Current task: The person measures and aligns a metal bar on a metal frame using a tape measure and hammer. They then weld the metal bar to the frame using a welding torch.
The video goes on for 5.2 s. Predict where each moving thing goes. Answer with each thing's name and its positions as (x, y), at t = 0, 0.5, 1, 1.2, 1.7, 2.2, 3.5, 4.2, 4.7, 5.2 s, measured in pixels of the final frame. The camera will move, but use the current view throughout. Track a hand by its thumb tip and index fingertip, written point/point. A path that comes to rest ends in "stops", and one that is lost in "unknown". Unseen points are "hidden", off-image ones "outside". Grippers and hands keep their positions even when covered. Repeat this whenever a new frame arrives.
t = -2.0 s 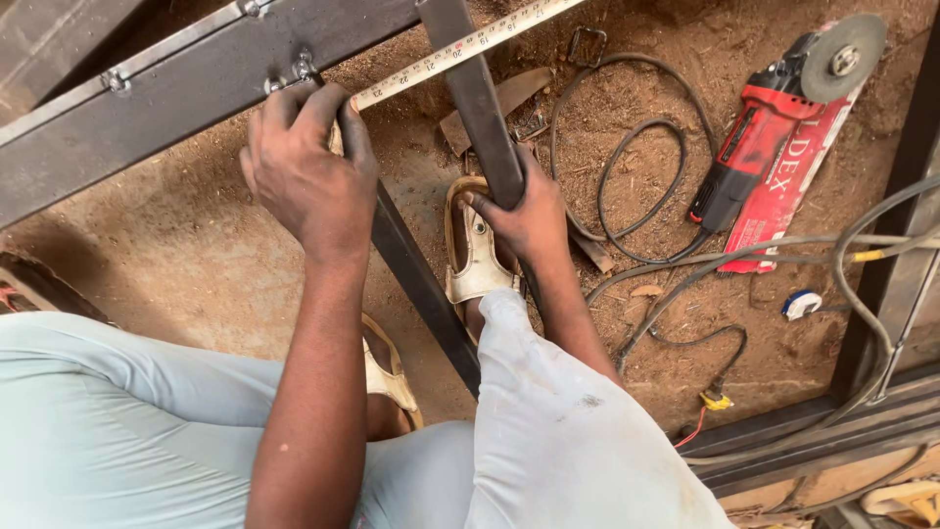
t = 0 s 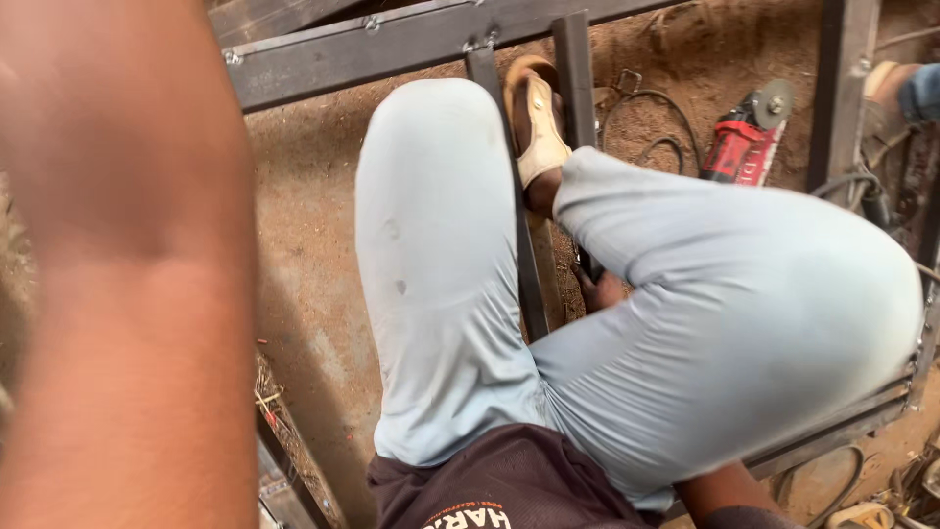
tape measure: hidden hidden hidden outside (464, 35) (445, 50) (509, 21) (510, 42) stops
short square steel bar: (583, 184) (592, 197) (577, 173) (560, 196) (550, 209) (550, 209) (549, 211) (532, 227) (533, 235) (532, 242)
right hand: (575, 268)/(609, 245) (577, 268)/(613, 244) (553, 296)/(595, 278) (536, 288)/(581, 272) (627, 64)/(630, 46) (678, 50)/(659, 54) (563, 155)/(589, 133) (530, 203)/(560, 185) (535, 244)/(541, 260) (529, 245)/(537, 260)

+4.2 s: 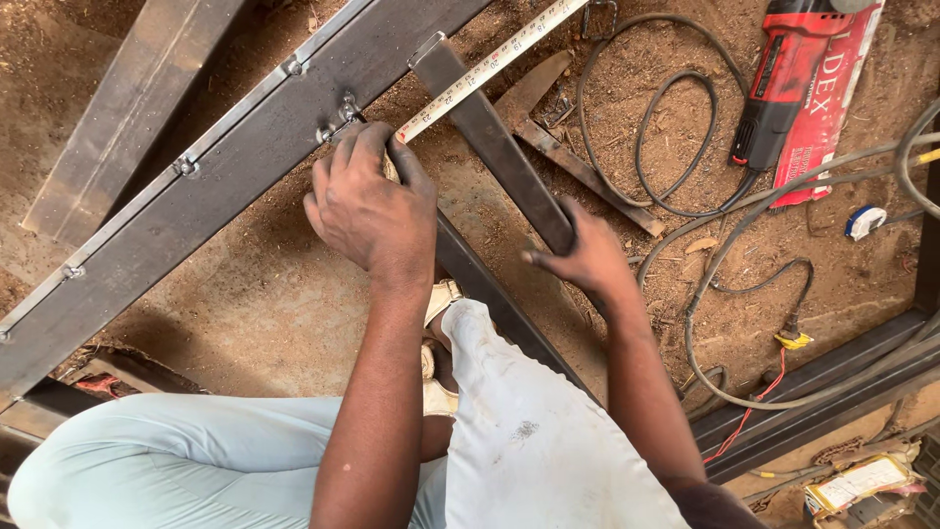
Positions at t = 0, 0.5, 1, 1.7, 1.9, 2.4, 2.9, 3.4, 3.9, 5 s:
tape measure: (389, 163) (389, 168) (382, 171) (385, 174) (388, 174) (351, 193) (205, 295) (231, 277) (246, 261) (211, 276)
left hand: (395, 145)/(382, 134) (392, 153)/(380, 143) (386, 161)/(378, 150) (387, 160)/(379, 150) (391, 158)/(383, 149) (361, 172)/(350, 164) (235, 258)/(224, 255) (241, 251)/(234, 252) (252, 237)/(243, 235) (215, 246)/(211, 244)
right hand: (525, 265)/(552, 208) (555, 290)/(572, 288) (549, 294)/(567, 292) (549, 298)/(569, 294) (547, 297)/(564, 293) (549, 293)/(569, 293) (548, 292)/(569, 290) (549, 292)/(568, 291) (550, 292)/(569, 294) (545, 272)/(558, 266)

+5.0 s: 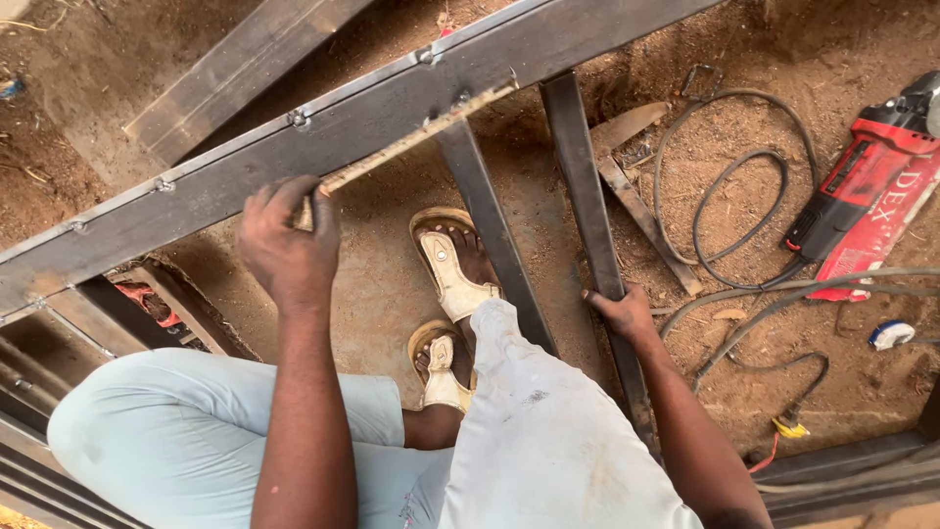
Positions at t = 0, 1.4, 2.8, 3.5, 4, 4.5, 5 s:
tape measure: (304, 212) (372, 215) (390, 198) (383, 195) (370, 197) (382, 183) (369, 169)
short square steel bar: (599, 253) (606, 256) (632, 246) (620, 260) (628, 271) (625, 272) (614, 263)
left hand: (315, 186)/(313, 183) (390, 186)/(386, 182) (403, 187)/(397, 177) (407, 171)/(398, 163) (390, 175)/(381, 168) (400, 161)/(395, 154) (389, 146)/(383, 137)
right hand: (586, 297)/(598, 295) (589, 294)/(631, 259) outside (593, 289)/(606, 270) (601, 312)/(612, 292) (599, 311)/(611, 289) (593, 307)/(606, 291)

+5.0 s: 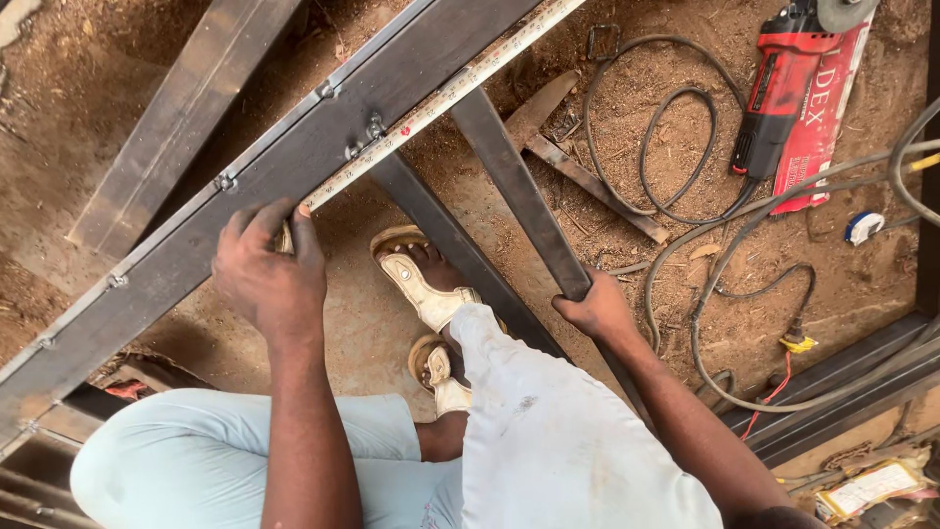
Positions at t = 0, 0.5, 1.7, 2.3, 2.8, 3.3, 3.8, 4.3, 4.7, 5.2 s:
tape measure: (285, 238) (284, 231) (260, 240) (278, 233) (289, 232) stops
short square steel bar: (558, 257) (555, 250) (578, 249) (576, 257) (565, 252) (573, 255) (573, 253) (569, 256) (565, 256) (561, 251)
left hand: (298, 211)/(290, 205) (298, 202)/(289, 201) (272, 223)/(269, 215) (287, 211)/(286, 205) (304, 208)/(294, 201) stops

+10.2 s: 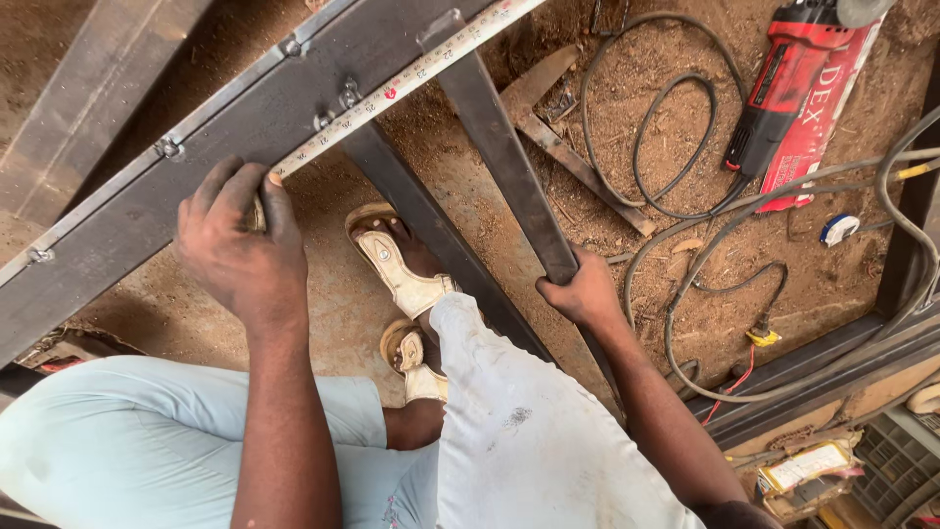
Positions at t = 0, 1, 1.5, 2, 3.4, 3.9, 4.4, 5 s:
tape measure: (257, 212) (238, 221) (239, 218) (273, 208) (267, 211) stops
left hand: (269, 180)/(262, 171) (247, 192)/(241, 184) (254, 191)/(249, 184) (290, 181)/(285, 171) (278, 188)/(275, 180) stops

